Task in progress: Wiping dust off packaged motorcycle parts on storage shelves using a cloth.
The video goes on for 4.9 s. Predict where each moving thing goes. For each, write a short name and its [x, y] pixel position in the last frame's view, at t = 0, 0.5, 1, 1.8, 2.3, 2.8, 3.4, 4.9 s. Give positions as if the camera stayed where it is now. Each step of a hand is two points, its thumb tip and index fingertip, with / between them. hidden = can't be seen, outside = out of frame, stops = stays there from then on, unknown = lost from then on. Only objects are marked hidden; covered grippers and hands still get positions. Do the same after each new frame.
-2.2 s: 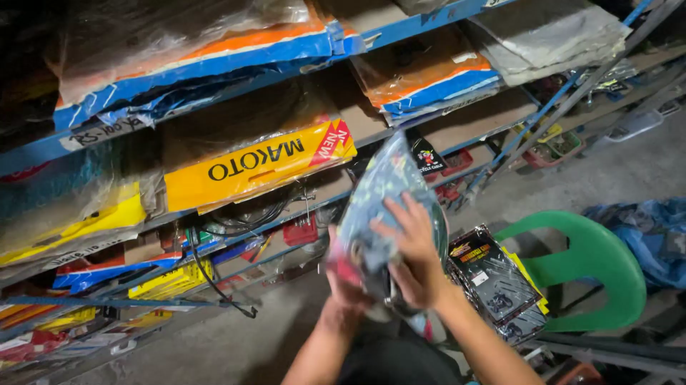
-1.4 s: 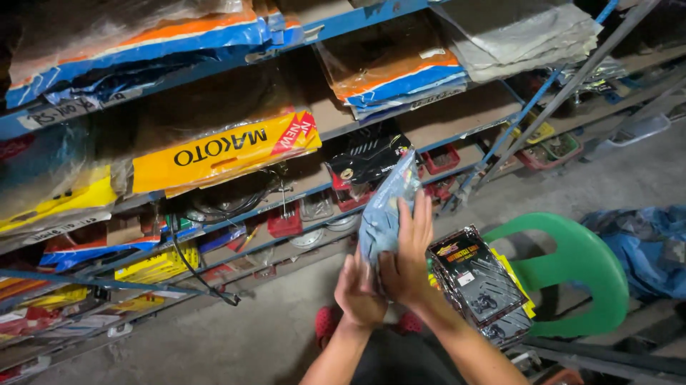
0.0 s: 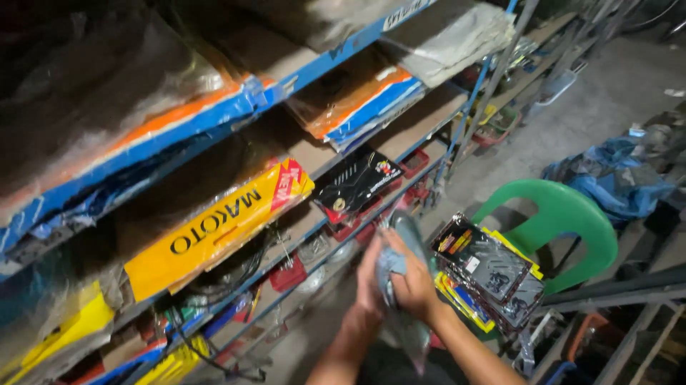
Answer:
black cable packet with clear back: [405, 273] [437, 265] [464, 260] [433, 280] [410, 257] [448, 240] [472, 239] [402, 235]
light blue cloth: [392, 267] [420, 264] [458, 270] [429, 245] [434, 206] [464, 183] [478, 204] [397, 273]
left hand: [379, 252]/[385, 234] [396, 257]/[411, 237] [428, 249]/[442, 243] [427, 308]/[411, 242] [405, 315]/[394, 254] [455, 298]/[425, 236] [474, 297]/[468, 275] [377, 269]/[392, 268]
right hand: [395, 271]/[386, 236] [418, 280]/[398, 257] [467, 279]/[452, 258] [437, 278]/[418, 240] [430, 229]/[429, 193] [465, 196]/[463, 162] [483, 210]/[460, 195] [391, 291]/[387, 253]

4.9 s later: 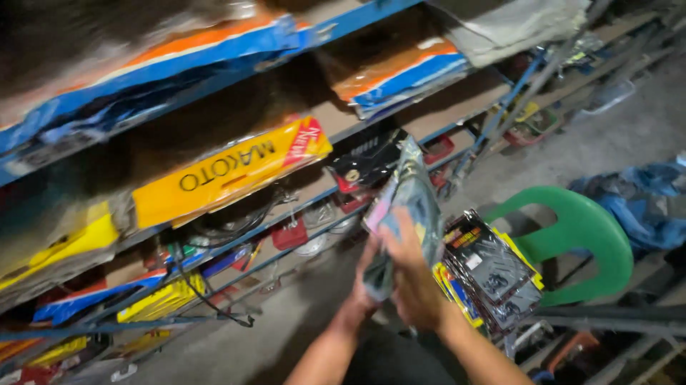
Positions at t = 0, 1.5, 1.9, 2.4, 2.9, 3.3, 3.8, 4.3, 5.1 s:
black cable packet with clear back: [405, 214] [497, 209] [477, 250] [491, 283] [574, 286] [562, 282] [520, 248] [452, 255] [486, 248]
light blue cloth: [388, 248] [507, 203] [472, 257] [497, 281] [561, 283] [550, 290] [512, 263] [464, 256] [496, 255]
left hand: [372, 241]/[388, 244] [472, 208]/[493, 194] [452, 255]/[472, 256] [475, 290]/[500, 273] [553, 311]/[572, 274] [550, 295]/[565, 269] [506, 265]/[524, 235] [449, 247]/[476, 234] [447, 247]/[486, 243]
right hand: [378, 264]/[382, 226] [494, 229]/[517, 195] [470, 262]/[495, 244] [494, 285]/[524, 272] [560, 288]/[575, 268] [546, 294]/[563, 273] [504, 277]/[531, 259] [469, 261]/[485, 242] [496, 254]/[521, 245]

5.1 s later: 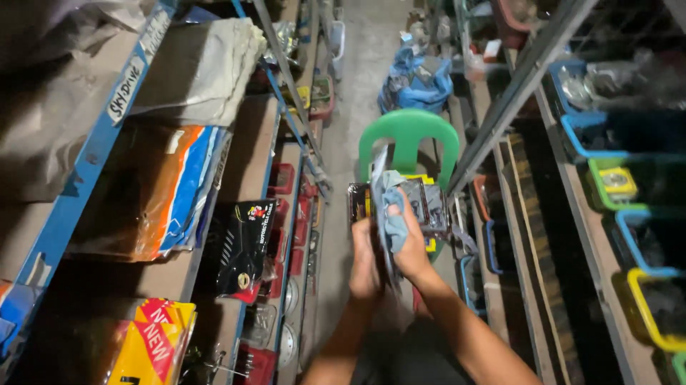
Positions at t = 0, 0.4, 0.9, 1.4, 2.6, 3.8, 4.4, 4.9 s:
black cable packet with clear back: [382, 219] [421, 193] [414, 166] [399, 174] [353, 242] [386, 130] [381, 175] [357, 193]
light blue cloth: [393, 209] [417, 162] [411, 174] [398, 200] [359, 226] [434, 132] [459, 186] [428, 199]
left hand: [361, 250]/[378, 215] [427, 218]/[412, 177] [425, 177]/[407, 150] [405, 227]/[370, 168] [353, 262]/[348, 209] [446, 182]/[441, 156] [359, 251]/[359, 223] [365, 304]/[352, 277]
right hand: [393, 209]/[397, 185] [412, 206]/[423, 170] [421, 193]/[411, 166] [405, 217]/[400, 180] [366, 238]/[367, 206] [433, 154]/[431, 150] [451, 191]/[438, 181] [422, 213]/[429, 170]

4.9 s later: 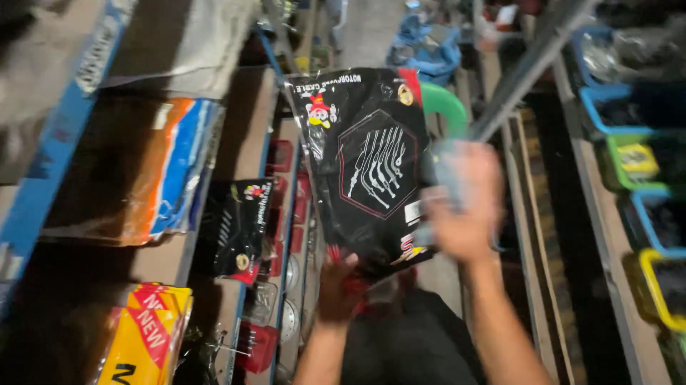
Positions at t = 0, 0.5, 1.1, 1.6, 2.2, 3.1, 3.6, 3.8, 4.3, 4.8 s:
black cable packet with clear back: [364, 171] [381, 168] [417, 125] [407, 118] [361, 148] [375, 190] [398, 122] [412, 128] [394, 136] [350, 189]
light blue cloth: [445, 182] [374, 210] [408, 110] [401, 128] [373, 171] [379, 167] [387, 127] [393, 114] [383, 120] [346, 216]
left hand: [370, 285]/[358, 259] [353, 229]/[377, 238] [395, 177]/[402, 153] [407, 158]/[378, 123] [367, 216]/[348, 175] [371, 236]/[376, 225] [394, 148]/[381, 121] [400, 145]/[392, 119] [379, 166]/[395, 156] [322, 212]/[333, 190]
right hand: [436, 196]/[448, 150] [362, 239]/[367, 196] [406, 140]/[404, 100] [402, 150]/[398, 128] [372, 191]/[365, 180] [374, 199]/[370, 158] [392, 165]/[372, 126] [400, 132]/[378, 97] [391, 149]/[374, 120] [354, 248]/[333, 210]

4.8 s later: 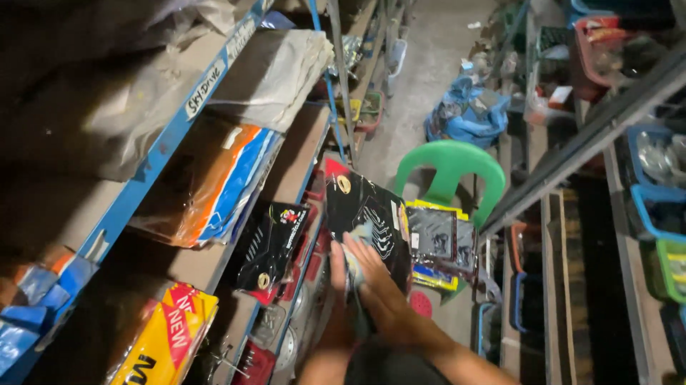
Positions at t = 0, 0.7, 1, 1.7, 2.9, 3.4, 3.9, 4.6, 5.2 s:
black cable packet with clear back: [367, 230] [386, 279] [400, 240] [431, 187] [375, 272] [389, 291] [431, 220] [445, 195] [391, 252]
light blue cloth: [358, 257] [373, 262] [383, 230] [437, 176] [367, 258] [384, 237] [426, 168] [431, 170] [404, 216]
left hand: [336, 247]/[351, 227] [348, 250]/[378, 237] [369, 244]/[383, 230] [428, 189]/[422, 169] [344, 285]/[342, 273] [342, 273]/[364, 247] [415, 231]/[415, 209] [422, 206]/[414, 174] [408, 243]/[381, 221]
right hand: [360, 290]/[346, 249] [373, 281]/[384, 237] [389, 254]/[382, 232] [444, 184]/[431, 178] [363, 281]/[358, 249] [381, 263]/[381, 221] [416, 197]/[418, 151] [442, 204]/[420, 172] [396, 232]/[404, 195]

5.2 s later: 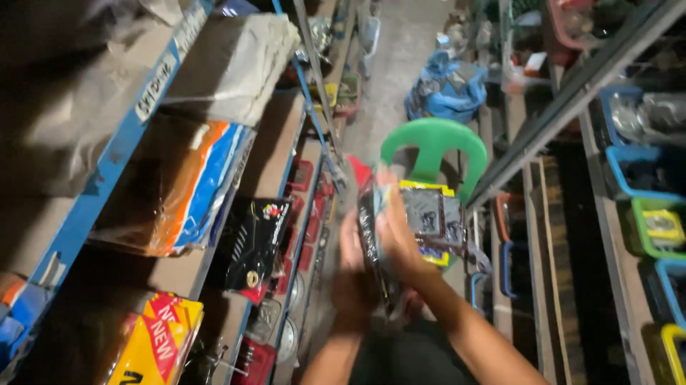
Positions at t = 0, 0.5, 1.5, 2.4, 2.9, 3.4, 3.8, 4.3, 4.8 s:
black cable packet with clear back: [375, 235] [379, 271] [389, 150] [397, 181] [412, 251] [371, 211] [402, 168] [422, 138] [429, 128]
light blue cloth: [382, 198] [389, 249] [389, 166] [378, 172] [456, 214] [498, 224] [419, 176] [419, 123] [428, 127]
left hand: [391, 224]/[361, 204] [353, 273]/[370, 242] [366, 189]/[368, 166] [385, 274]/[394, 216] [356, 283]/[371, 279] [349, 272]/[348, 264] [402, 236]/[403, 218] [424, 207]/[421, 186] [433, 205]/[433, 187]
right hand: [376, 215]/[380, 175] [386, 245]/[377, 202] [399, 195]/[387, 154] [378, 191]/[363, 177] [452, 222]/[449, 197] [537, 198]/[507, 195] [423, 171]/[428, 144] [421, 133]/[416, 103] [414, 138]/[427, 106]

